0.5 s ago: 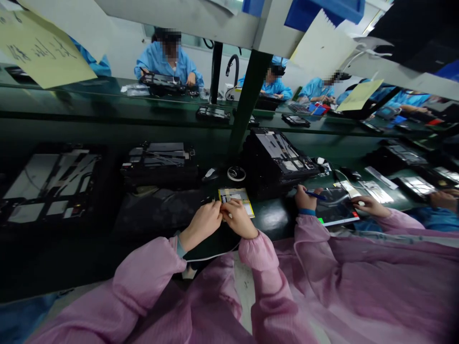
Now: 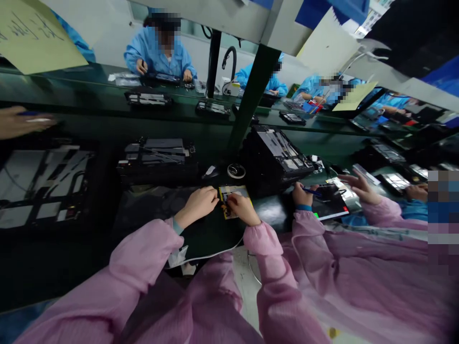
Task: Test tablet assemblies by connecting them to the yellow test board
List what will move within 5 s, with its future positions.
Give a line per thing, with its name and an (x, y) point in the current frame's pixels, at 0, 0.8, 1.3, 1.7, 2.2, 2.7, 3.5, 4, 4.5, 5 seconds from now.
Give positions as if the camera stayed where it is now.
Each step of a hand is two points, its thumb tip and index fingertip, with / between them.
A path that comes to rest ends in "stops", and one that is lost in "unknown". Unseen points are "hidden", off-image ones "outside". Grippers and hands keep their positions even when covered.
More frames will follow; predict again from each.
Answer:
black tablet assembly: (159, 208) (159, 208) (171, 209) (157, 204) (165, 209) (151, 211) (135, 102) (149, 110) (92, 116) (92, 116)
orange flex cable of the test board: (224, 205) (221, 200) (238, 208) stops
left hand: (218, 197)/(216, 199) (217, 199)/(218, 203) (140, 208)/(133, 198) unknown
right hand: (230, 200)/(227, 201) (224, 201)/(226, 199) (206, 205)/(203, 200) (203, 205)/(208, 194) (213, 213)/(202, 202) (174, 234)/(179, 202) (202, 127)/(188, 113) (201, 138)/(193, 129) (199, 137)/(197, 135) (187, 140)/(189, 140)

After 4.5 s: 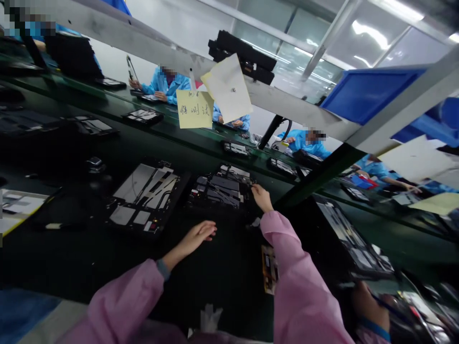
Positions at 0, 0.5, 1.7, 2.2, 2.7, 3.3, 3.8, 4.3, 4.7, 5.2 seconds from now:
black tablet assembly: (219, 192) (214, 194) (203, 250) (190, 277) (196, 264) (192, 271) (198, 272) (210, 270) (211, 272) (218, 287)
left hand: (215, 227)/(215, 225) (215, 213)/(214, 212) (161, 259)/(163, 246) (146, 282)/(144, 267) (157, 267)/(156, 253) (206, 302)/(209, 268) (162, 291)/(165, 260) (179, 294)/(181, 280) (173, 290)/(176, 276) unknown
right hand: (252, 188)/(249, 185) (242, 189)/(242, 188) (245, 250)/(240, 242) (241, 228)/(242, 210) (226, 221)/(229, 208) (211, 277)/(209, 269) (240, 284)/(235, 272) (251, 279)/(243, 273) (270, 274)/(258, 275) (293, 281)/(275, 275)

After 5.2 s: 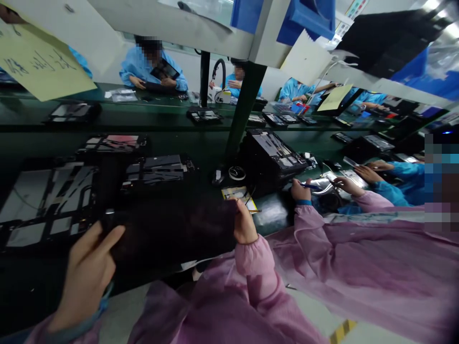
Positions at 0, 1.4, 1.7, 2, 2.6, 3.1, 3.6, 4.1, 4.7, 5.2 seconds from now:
black tablet assembly: (172, 232) (171, 232) (166, 214) stops
orange flex cable of the test board: (239, 207) (239, 207) (239, 208) (237, 209) (235, 210) (229, 215) stops
right hand: (235, 197)/(224, 201) (213, 209)/(208, 206) (226, 202)/(224, 202) (231, 206)/(227, 204) (240, 201)/(236, 199) (232, 202)/(225, 195) (231, 202)/(225, 195) (231, 202)/(226, 195) (232, 205)/(227, 203) (231, 207)/(226, 207)

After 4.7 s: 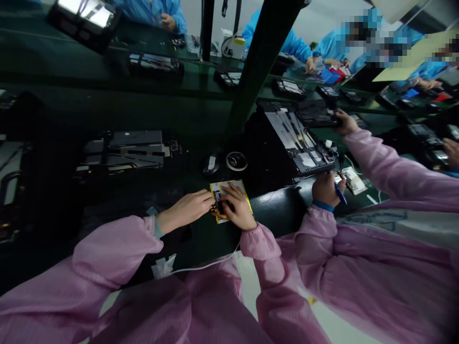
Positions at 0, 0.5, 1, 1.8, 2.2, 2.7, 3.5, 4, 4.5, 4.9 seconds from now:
orange flex cable of the test board: (220, 213) (220, 213) (218, 212) (231, 224) (223, 226) (221, 219) (215, 221) stops
left hand: (210, 206)/(212, 207) (211, 206)/(212, 206) (210, 205)/(211, 206) (220, 228)/(218, 226) (212, 221)/(213, 220) (211, 216)/(210, 221) (212, 223)/(210, 224) (211, 223)/(208, 225) (212, 223)/(208, 226) (212, 223)/(212, 225)
right hand: (225, 204)/(219, 201) (223, 207)/(217, 205) (218, 208)/(214, 206) (243, 230)/(241, 227) (233, 226)/(223, 223) (224, 218)/(222, 219) (218, 224)/(214, 223) stops

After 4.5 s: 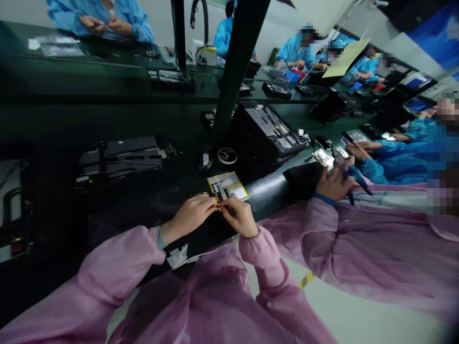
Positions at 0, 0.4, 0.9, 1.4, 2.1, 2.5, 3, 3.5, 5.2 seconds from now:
black tablet assembly: (138, 215) (138, 215) (138, 215) (138, 215) (138, 215) (138, 215) (142, 226) (141, 229) (152, 230)
orange flex cable of the test board: (219, 205) (219, 206) (218, 207) (226, 204) (230, 200) (225, 195) stops
left hand: (217, 207)/(214, 210) (217, 208)/(217, 209) (217, 210)/(213, 214) (217, 207)/(217, 211) (220, 206)/(218, 204) (169, 265)/(179, 228) (83, 262)/(85, 242) (63, 253)/(84, 239) (75, 251)/(79, 242)
right hand: (222, 207)/(218, 209) (221, 209)/(218, 210) (220, 211)/(216, 212) (228, 181)/(224, 178) (228, 180)/(225, 178) (240, 174)/(238, 172) (158, 242)/(146, 226) (158, 243)/(151, 223) (208, 222)/(211, 217)

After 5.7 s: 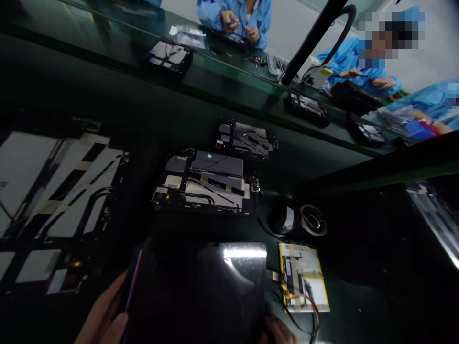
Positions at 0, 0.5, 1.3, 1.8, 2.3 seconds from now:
black tablet assembly: (202, 285) (206, 281) (211, 260) (204, 259) (197, 265)

